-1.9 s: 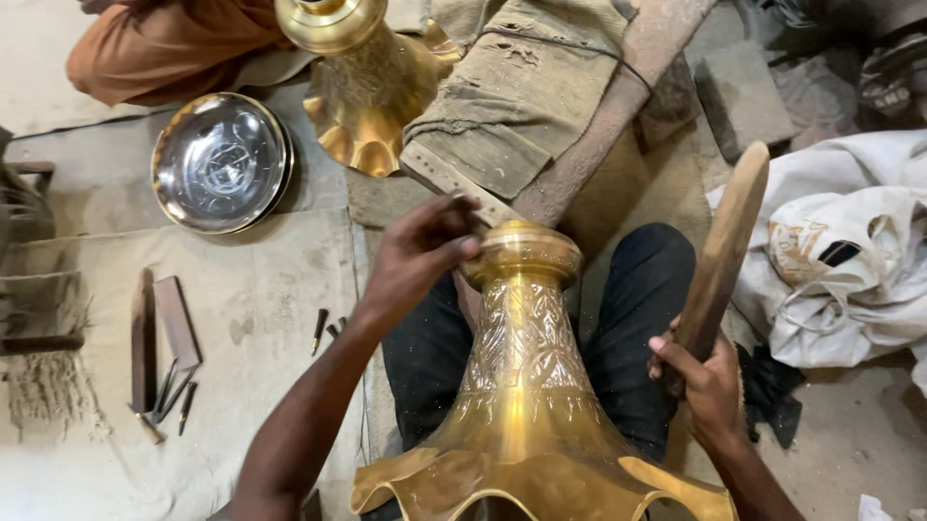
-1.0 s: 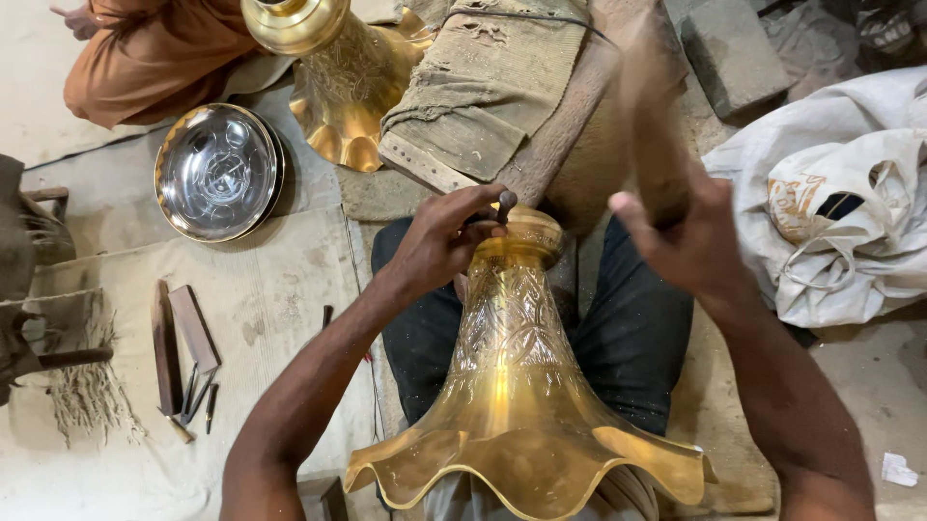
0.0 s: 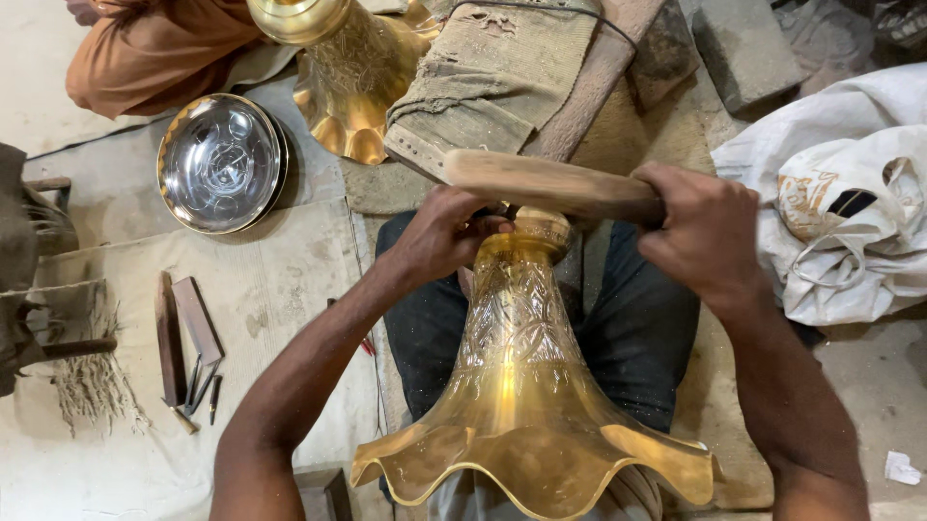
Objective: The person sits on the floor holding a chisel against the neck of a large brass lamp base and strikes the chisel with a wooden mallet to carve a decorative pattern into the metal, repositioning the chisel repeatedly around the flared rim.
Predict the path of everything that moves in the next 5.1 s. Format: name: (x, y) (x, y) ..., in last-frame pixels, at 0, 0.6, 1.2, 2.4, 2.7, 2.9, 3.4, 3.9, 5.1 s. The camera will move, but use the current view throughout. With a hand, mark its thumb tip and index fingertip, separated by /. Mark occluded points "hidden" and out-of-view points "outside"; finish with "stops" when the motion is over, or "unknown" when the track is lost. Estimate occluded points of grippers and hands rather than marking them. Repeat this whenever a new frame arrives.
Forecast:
wooden mallet stick: (558, 187) (556, 189) (663, 135) (605, 175) (577, 169) (660, 101) (599, 151) (566, 184) (636, 178)
small metal chisel: (508, 213) (512, 211) (526, 206) (536, 200) (508, 201) (500, 202) (511, 188) (520, 213) (559, 202)
left hand: (513, 225)/(517, 202) (510, 225)/(525, 203) (512, 224)/(531, 196) (524, 205)/(544, 193) (498, 213)/(512, 187) (484, 220)/(503, 193) (510, 206)/(519, 184) (505, 219)/(532, 193) (550, 217)/(570, 197)
right hand: (642, 210)/(635, 183) (634, 220)/(635, 188) (620, 204)/(635, 203) (655, 217)/(664, 194) (648, 198)/(656, 184) (606, 171)/(622, 178) (661, 200)/(662, 177) (654, 205)/(658, 189) (621, 243)/(651, 231)

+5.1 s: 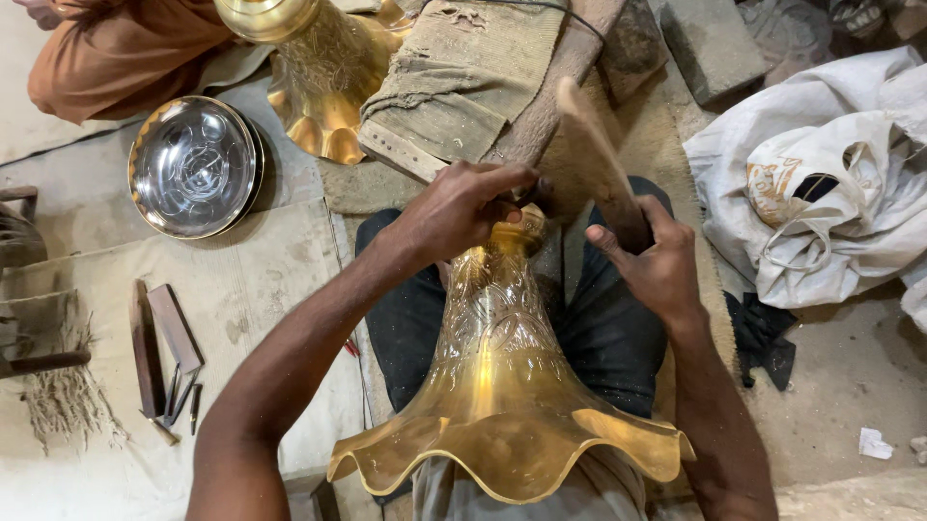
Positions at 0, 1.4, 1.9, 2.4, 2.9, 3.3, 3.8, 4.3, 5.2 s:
wooden mallet stick: (604, 166) (713, 151) (666, 187) (582, 189) (623, 174) (717, 184) (638, 174) (754, 109) (477, 172)
small metal chisel: (530, 192) (535, 197) (535, 197) (531, 199) (541, 197) (547, 192) (515, 196) (516, 196) (467, 203)
left hand: (522, 208)/(540, 187) (520, 209)/(545, 187) (520, 209)/(546, 192) (519, 198)/(546, 192) (520, 197)/(539, 198) (523, 189)/(549, 188) (503, 200)/(522, 192) (502, 211)/(523, 188) (478, 216)/(474, 199)
right hand: (593, 232)/(621, 218) (617, 214)/(627, 219) (607, 216)/(621, 229) (600, 222)/(611, 222) (607, 228)/(622, 226) (617, 225)/(622, 228) (618, 235)/(637, 233) (626, 197)/(638, 208) (574, 251)/(562, 165)

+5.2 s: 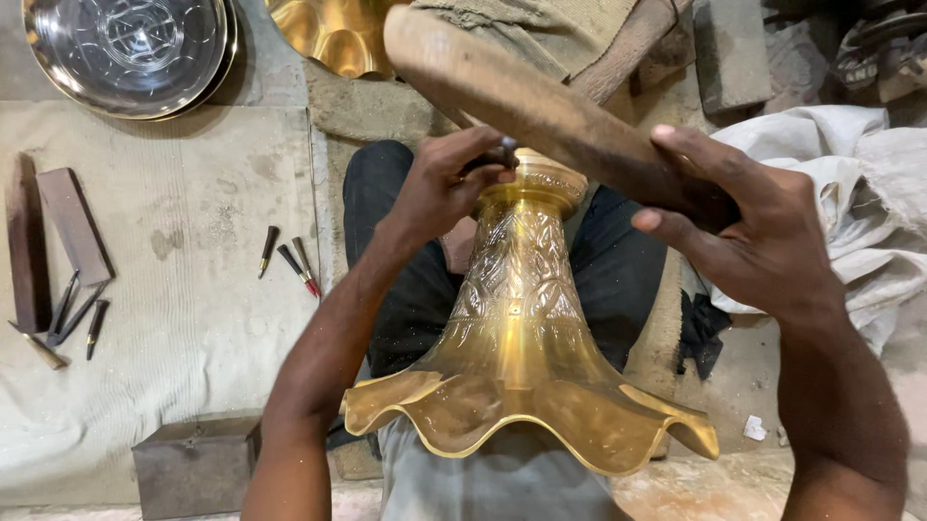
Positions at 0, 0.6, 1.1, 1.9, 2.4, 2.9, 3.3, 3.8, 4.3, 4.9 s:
wooden mallet stick: (558, 120) (560, 126) (574, 131) (651, 119) (655, 133) (651, 144) (628, 127) (592, 146) (581, 132) (604, 128)
small metal chisel: (501, 153) (517, 154) (522, 153) (526, 152) (529, 153) (534, 154) (543, 146) (536, 155) (492, 153) (534, 151)
left hand: (510, 170)/(511, 151) (515, 165)/(525, 144) (513, 166)/(529, 147) (513, 171)/(536, 138) (517, 175)/(540, 139) (513, 167)/(545, 141) (530, 161)/(560, 136) (526, 161)/(548, 140) (491, 167)/(499, 135) (526, 166)/(543, 142)
right hand: (638, 228)/(660, 136) (640, 217)/(657, 153) (630, 226)/(657, 157) (654, 222)/(698, 148) (650, 228)/(697, 162) (646, 238)/(685, 178) (646, 234)/(690, 183) (628, 242)/(662, 181) (642, 218)/(663, 143) (654, 225)/(704, 152)

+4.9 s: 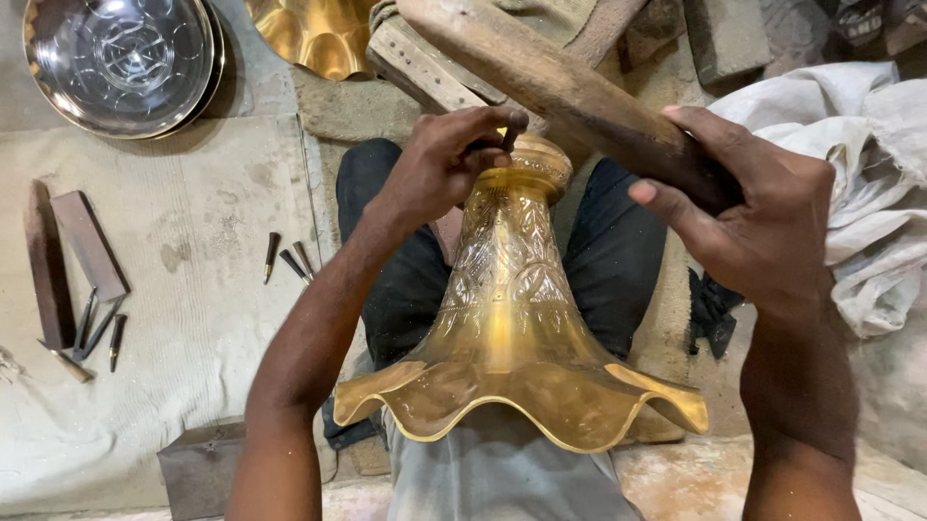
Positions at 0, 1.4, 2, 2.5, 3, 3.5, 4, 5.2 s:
wooden mallet stick: (572, 98) (665, 112) (496, 30) (433, 39) (466, 71) (460, 105) (452, 96) (508, 76)
small metal chisel: (513, 132) (461, 111) (447, 139) (450, 134) (446, 140) (445, 146) (447, 142) (462, 134)
left hand: (506, 148)/(521, 122) (469, 133)/(472, 113) (458, 157)/(453, 124) (460, 153)/(457, 123) (459, 157)/(458, 124) (457, 151)/(456, 119) (448, 150)/(458, 112) (463, 148)/(474, 120)
right hand: (633, 194)/(676, 113) (667, 236)/(694, 184) (578, 95)/(598, 68) (575, 95)/(562, 47) (585, 76)/(599, 54) (581, 98)/(590, 78) (568, 100)/(574, 61) (619, 106)/(613, 78)

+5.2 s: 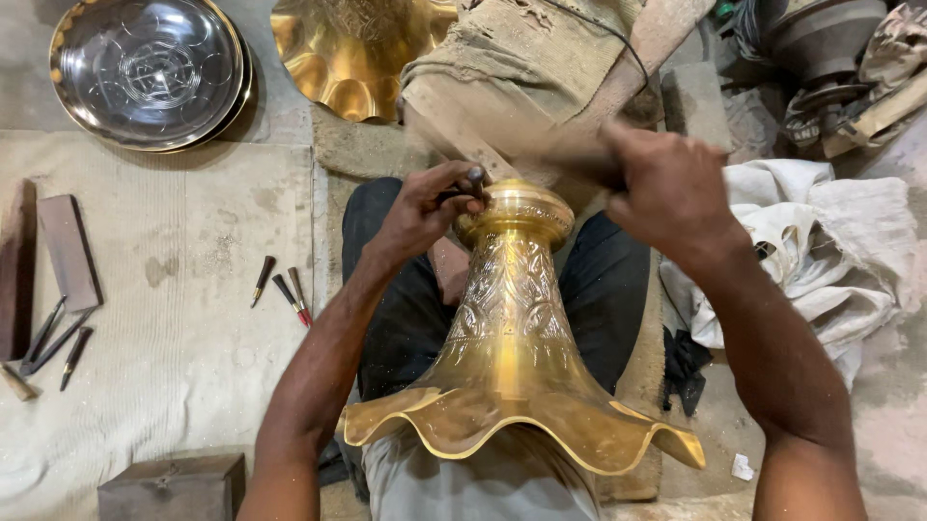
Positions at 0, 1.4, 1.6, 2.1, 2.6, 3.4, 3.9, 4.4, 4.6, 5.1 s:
wooden mallet stick: (521, 137) (561, 125) (522, 117) (477, 162) (742, 280) (624, 332) (636, 252) (657, 206) (649, 198) (633, 198)
small metal chisel: (477, 182) (466, 183) (460, 190) (433, 210) (367, 336) (281, 372) (376, 308) (561, 196) (567, 204) (561, 196)
engraved brass lamp base with flared rim: (511, 336) (511, 336) (511, 336) (511, 336) (511, 336) (521, 327) (549, 350) stops
left hand: (475, 195)/(489, 172) (478, 202)/(476, 180) (472, 203)/(468, 179) (448, 194)/(444, 185) (381, 341)/(370, 325) (328, 383)/(273, 346) (416, 329)/(398, 298) (550, 212)/(570, 192) (552, 216)/(580, 193) (544, 214)/(569, 188)
right hand: (616, 173)/(613, 149) (637, 156)/(648, 152) (607, 118)/(621, 115) (581, 155)/(597, 134) (663, 356)/(663, 346) (531, 408)/(523, 400) (610, 313)/(626, 302) (643, 263)/(670, 248) (629, 258)/(659, 236) (625, 251)/(632, 237)

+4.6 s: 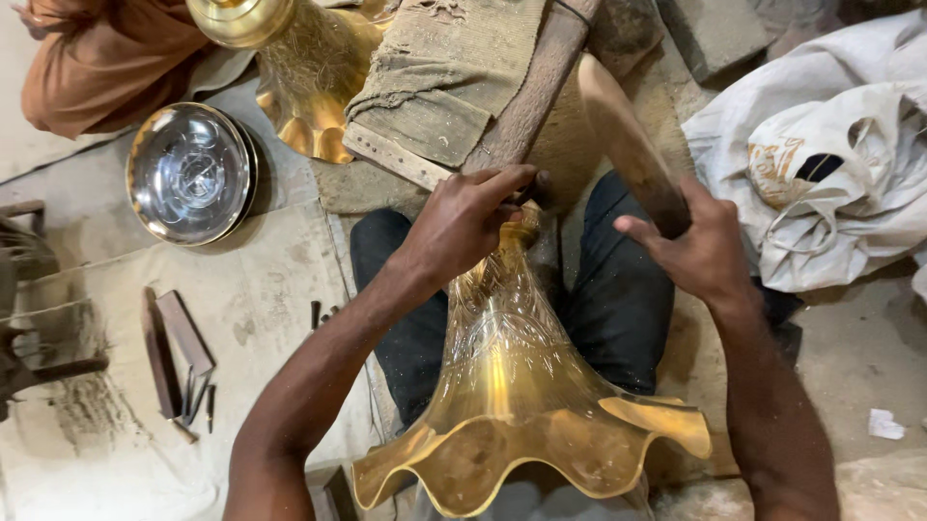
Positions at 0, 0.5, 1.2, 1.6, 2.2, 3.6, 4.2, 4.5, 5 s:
wooden mallet stick: (633, 148) (620, 151) (608, 164) (644, 128) (609, 154) (634, 154) (666, 164) (572, 189) (631, 199)
small metal chisel: (530, 188) (524, 181) (519, 189) (512, 182) (512, 187) (514, 190) (518, 192) (513, 194) (523, 189)
left hand: (520, 205)/(539, 173) (513, 204)/(529, 170) (502, 203)/(530, 180) (496, 206)/(516, 174) (503, 210)/(520, 180) (496, 200)/(522, 182) (500, 197)/(523, 182) (502, 193)/(529, 177) (509, 199)/(532, 180)
right hand: (626, 221)/(658, 186) (627, 211)/(632, 194) (599, 229)/(624, 213) (601, 210)/(612, 197) (602, 211)/(617, 208) (583, 231)/(605, 226) (586, 239)/(606, 236) (593, 239)/(617, 230) (605, 240)/(625, 237)

